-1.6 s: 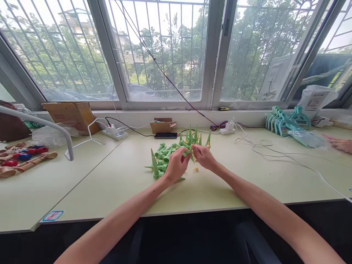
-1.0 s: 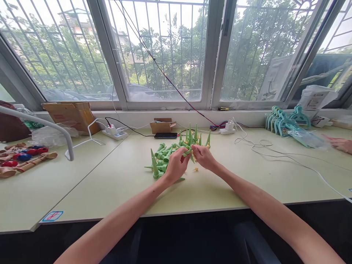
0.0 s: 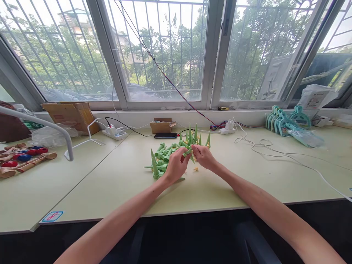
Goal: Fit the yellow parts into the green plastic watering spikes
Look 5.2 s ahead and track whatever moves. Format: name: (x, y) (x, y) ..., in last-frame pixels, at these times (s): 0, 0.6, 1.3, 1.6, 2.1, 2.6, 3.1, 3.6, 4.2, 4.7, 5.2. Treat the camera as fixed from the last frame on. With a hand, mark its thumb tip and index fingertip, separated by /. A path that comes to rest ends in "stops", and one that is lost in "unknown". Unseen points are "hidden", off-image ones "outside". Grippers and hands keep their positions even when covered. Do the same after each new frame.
left hand: (191, 154)/(189, 155) (191, 154)/(189, 155) (190, 155)/(190, 156) (189, 156)/(190, 157) (190, 156)/(190, 156) (190, 156)/(190, 155) (190, 156)/(189, 156) (189, 154)/(188, 152) (190, 152)/(187, 146) (183, 145)/(186, 158) (189, 149)/(186, 156)

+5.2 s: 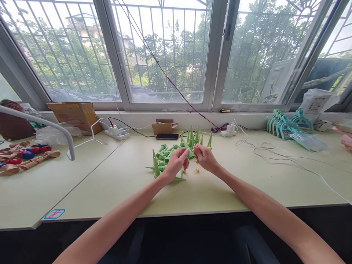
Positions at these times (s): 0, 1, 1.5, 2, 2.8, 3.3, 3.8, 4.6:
left hand: (191, 150)/(188, 157) (184, 147)/(190, 152) (188, 147)/(187, 155) (191, 149)/(189, 152) (193, 152)/(188, 149) (194, 155)/(190, 150) (194, 155)/(190, 151) (185, 145)/(188, 164)

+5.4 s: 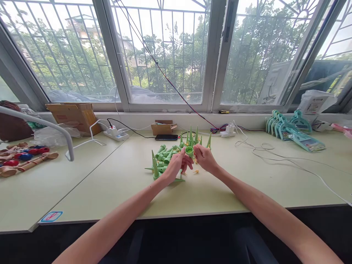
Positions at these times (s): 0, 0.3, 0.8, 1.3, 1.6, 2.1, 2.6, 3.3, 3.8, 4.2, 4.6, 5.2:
left hand: (185, 149)/(194, 164) (187, 149)/(194, 162) (194, 155)/(192, 155) (193, 157)/(194, 155) (192, 157)/(194, 157) (191, 158)/(193, 152) (188, 148)/(187, 151) (192, 153)/(187, 151) (192, 156)/(190, 156) (192, 154)/(187, 147) (183, 146)/(186, 158) (187, 148)/(193, 161)

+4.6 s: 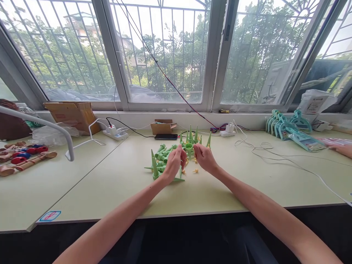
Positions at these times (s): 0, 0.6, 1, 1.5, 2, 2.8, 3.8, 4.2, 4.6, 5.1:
green plastic watering spike: (188, 149) (189, 151) (190, 154) (189, 153) (190, 151) (191, 153) (192, 158) stops
left hand: (183, 145)/(185, 157) (187, 148)/(192, 161) (189, 150)/(189, 157) (191, 154)/(185, 161) (191, 157)/(193, 158) (190, 149)/(187, 151) (193, 157)/(190, 155) (194, 154)/(190, 154) (190, 153)/(188, 152) (190, 152)/(187, 152)

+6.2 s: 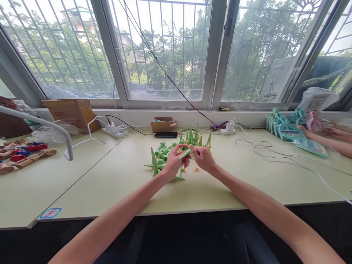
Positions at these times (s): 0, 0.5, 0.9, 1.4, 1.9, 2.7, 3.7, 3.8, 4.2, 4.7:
small yellow valve screw: (196, 169) (196, 169) (196, 169) (196, 169) (196, 169) (194, 159) (193, 158) (193, 158) hidden hidden
left hand: (191, 151)/(189, 148) (193, 154)/(192, 154) (193, 162)/(187, 166) (190, 159)/(189, 153) (194, 170)/(192, 172) (194, 161)/(192, 166) (192, 159)/(190, 159) (192, 159)/(190, 157) (190, 157)/(189, 150) (190, 160)/(190, 159)
right hand: (190, 146)/(197, 158) (193, 144)/(200, 155) (195, 143)/(202, 152) (192, 148)/(198, 154) (192, 148)/(197, 155) (191, 149)/(197, 156) (191, 149)/(196, 156) stops

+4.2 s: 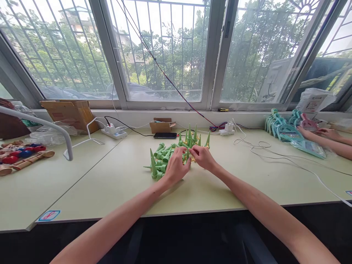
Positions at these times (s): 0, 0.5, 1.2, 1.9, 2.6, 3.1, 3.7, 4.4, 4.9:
green plastic watering spike: (188, 155) (188, 156) (187, 156) (187, 156) (181, 153) stops
left hand: (189, 158)/(188, 151) (189, 161)/(189, 160) (189, 161)/(190, 158) (189, 161)/(190, 157) (187, 154)/(184, 152) stops
right hand: (190, 149)/(196, 156) (190, 150)/(193, 156) (191, 151)/(192, 155) (191, 151)/(189, 155) (192, 149)/(193, 155) (192, 148)/(193, 154) (192, 149)/(192, 155) (190, 151)/(190, 156) (189, 152)/(189, 155)

